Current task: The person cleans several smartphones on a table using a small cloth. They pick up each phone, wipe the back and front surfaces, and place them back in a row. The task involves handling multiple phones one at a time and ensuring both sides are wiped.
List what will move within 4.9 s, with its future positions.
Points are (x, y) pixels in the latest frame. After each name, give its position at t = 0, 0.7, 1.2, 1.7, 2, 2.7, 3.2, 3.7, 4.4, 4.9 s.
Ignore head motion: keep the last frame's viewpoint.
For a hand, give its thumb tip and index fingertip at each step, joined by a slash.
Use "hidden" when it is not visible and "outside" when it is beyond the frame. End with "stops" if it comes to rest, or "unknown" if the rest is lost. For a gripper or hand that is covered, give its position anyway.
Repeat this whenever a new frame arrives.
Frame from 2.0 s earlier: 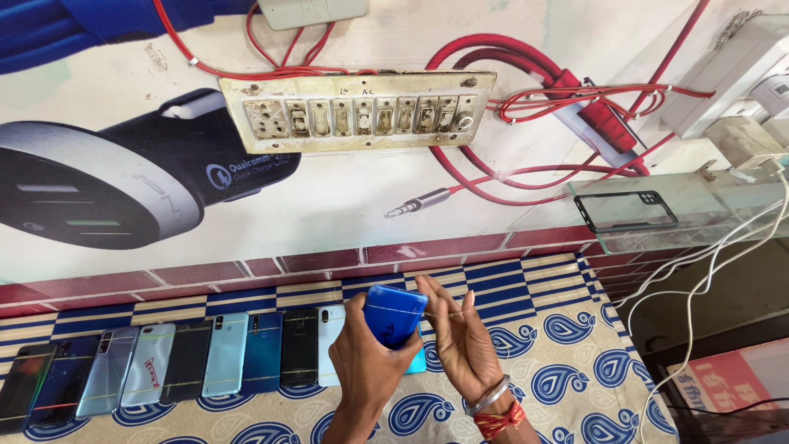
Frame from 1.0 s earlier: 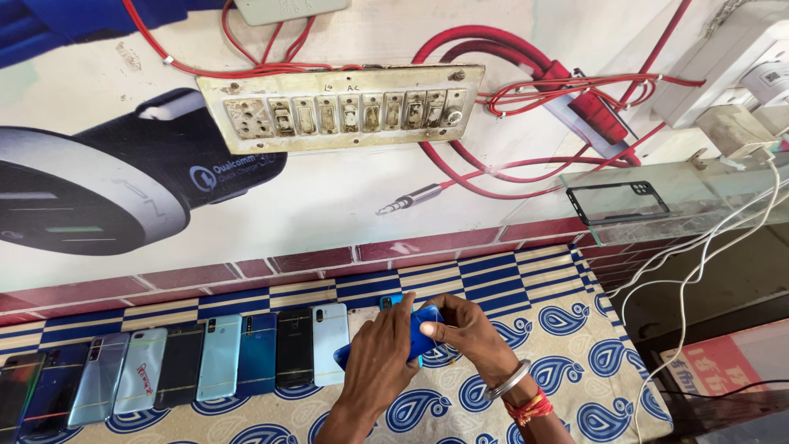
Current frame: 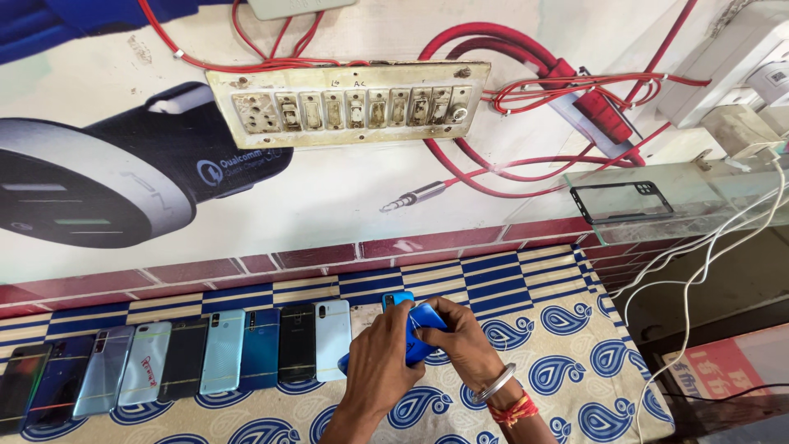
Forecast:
blue smartphone with rubber bands: (407, 338) (391, 332) (390, 338) (392, 338) (402, 339) (407, 344) (406, 345) (409, 344) (426, 349) (416, 356)
left hand: (419, 364)/(408, 302) (421, 353)/(379, 301) (427, 346)/(373, 308) (428, 338)/(374, 308) (415, 326)/(382, 299) (385, 316)/(401, 315) (383, 314)/(393, 319) (389, 314)/(396, 323) (412, 320)/(417, 313) (418, 321)/(414, 299)
right hand: (416, 336)/(414, 319) (426, 326)/(416, 322) (418, 329)/(407, 320) (420, 320)/(409, 315) (428, 314)/(413, 314) (425, 318)/(416, 311) (431, 314)/(424, 313) (434, 312)/(426, 313) (424, 311)/(402, 330) (441, 319)/(407, 328)

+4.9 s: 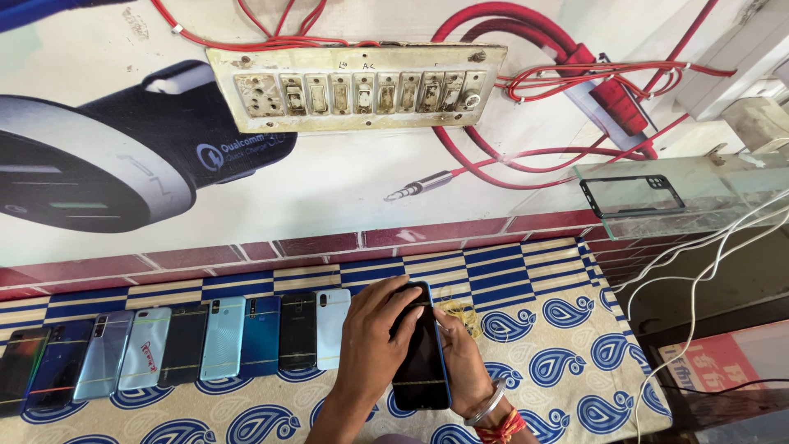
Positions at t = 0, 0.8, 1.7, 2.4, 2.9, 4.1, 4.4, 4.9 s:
blue smartphone with rubber bands: (418, 348) (422, 351) (427, 345) (429, 345) (430, 347) (426, 346) (422, 349) (407, 382)
left hand: (421, 313)/(417, 290) (424, 318)/(421, 299) (386, 320)/(398, 292) (391, 310)/(400, 290) (392, 316)/(400, 296) (434, 348)/(404, 274) (401, 307)/(403, 287) (410, 301)/(387, 263)
right hand: (444, 310)/(409, 319) (450, 311)/(413, 321) (451, 298)/(396, 320) (455, 298)/(394, 317) (456, 299)/(395, 321) (456, 303)/(412, 317) (449, 303)/(401, 320) (410, 336)/(386, 334)

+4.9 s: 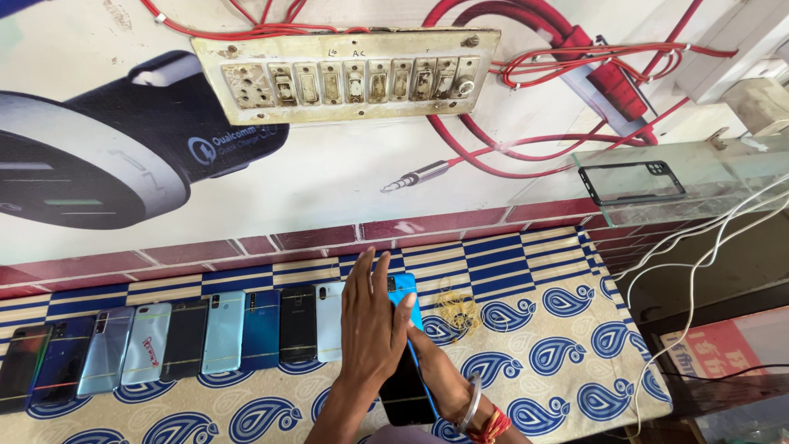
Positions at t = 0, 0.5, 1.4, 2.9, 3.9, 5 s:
blue smartphone with rubber bands: (407, 374) (388, 356) (411, 359) (410, 348) (411, 356) (409, 344)
left hand: (408, 293)/(385, 255) (464, 338)/(458, 270) (405, 283)/(385, 242) (417, 275)/(409, 259) (426, 291)/(395, 304) (391, 328)/(387, 270)
right hand: (409, 328)/(385, 327) (430, 329)/(387, 340) (418, 313)/(402, 307) (429, 301)/(383, 324) (425, 304)/(380, 335) (433, 296)/(383, 307)

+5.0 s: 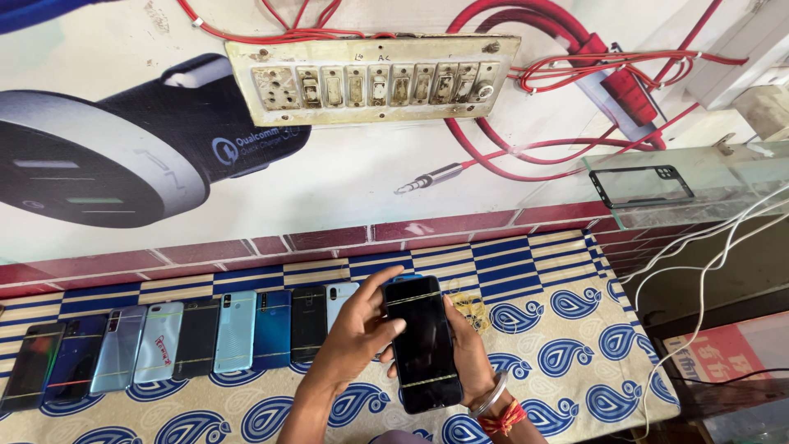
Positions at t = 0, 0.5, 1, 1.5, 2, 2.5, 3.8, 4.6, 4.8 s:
blue smartphone with rubber bands: (423, 344) (420, 338) (421, 331) (423, 341) (397, 338) (399, 338) (396, 334) (421, 315) (422, 312)
left hand: (405, 327)/(401, 271) (398, 297)/(398, 271) (435, 356)/(389, 262) (447, 319)/(422, 260) (511, 358)/(503, 284) (487, 350)/(485, 287) (498, 392)/(495, 308) (389, 337)/(404, 337) (399, 335)/(405, 328)
right hand: (446, 296)/(397, 307) (444, 291)/(401, 298) (450, 289)/(413, 293) (443, 306)/(407, 294) (447, 341)/(401, 329) (458, 326)/(408, 304) (427, 310)/(379, 306) (458, 278)/(409, 268) (454, 275)/(406, 268)

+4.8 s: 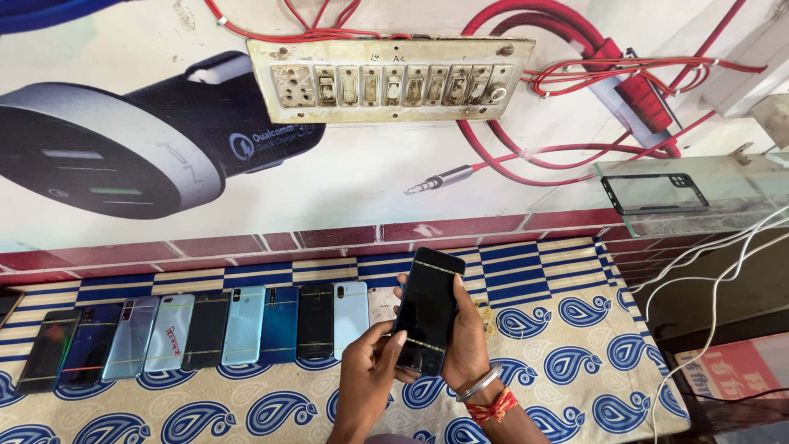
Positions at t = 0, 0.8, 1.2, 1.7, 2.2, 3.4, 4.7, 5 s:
blue smartphone with rubber bands: (428, 312) (427, 302) (430, 302) (425, 302) (426, 304) (428, 295) (425, 311) (421, 318)
left hand: (404, 334)/(411, 328) (425, 326)/(419, 325) (399, 321)/(419, 317) (447, 344)/(411, 327) (429, 363)/(413, 315) (452, 335)/(419, 314) (444, 340)/(423, 338) (406, 319)/(412, 345)
right hand: (461, 276)/(414, 268) (458, 268)/(412, 263) (462, 270)/(419, 260) (454, 272)/(407, 267) (453, 271)/(415, 262) (457, 270)/(413, 262) (442, 291)/(412, 282) (434, 289)/(403, 286)

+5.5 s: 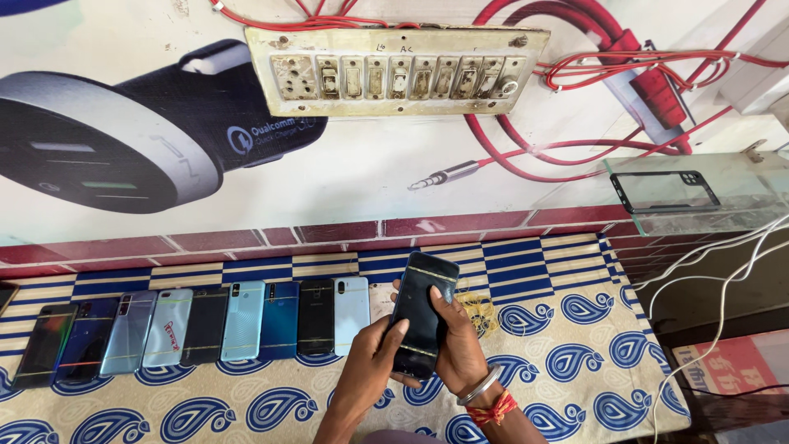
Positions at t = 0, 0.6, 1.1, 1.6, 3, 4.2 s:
blue smartphone with rubber bands: (422, 316) (418, 314) (421, 315) (413, 323) (378, 331) (393, 339)
left hand: (405, 322)/(417, 330) (420, 346)/(416, 329) (428, 338)/(423, 329) (422, 348)/(411, 347) (360, 334)/(361, 318) (378, 366)/(368, 335)
right hand: (433, 289)/(410, 280) (396, 316)/(416, 293) (417, 292)/(419, 291) (432, 299)/(419, 302) (389, 362)/(378, 344) (398, 360)/(406, 343)

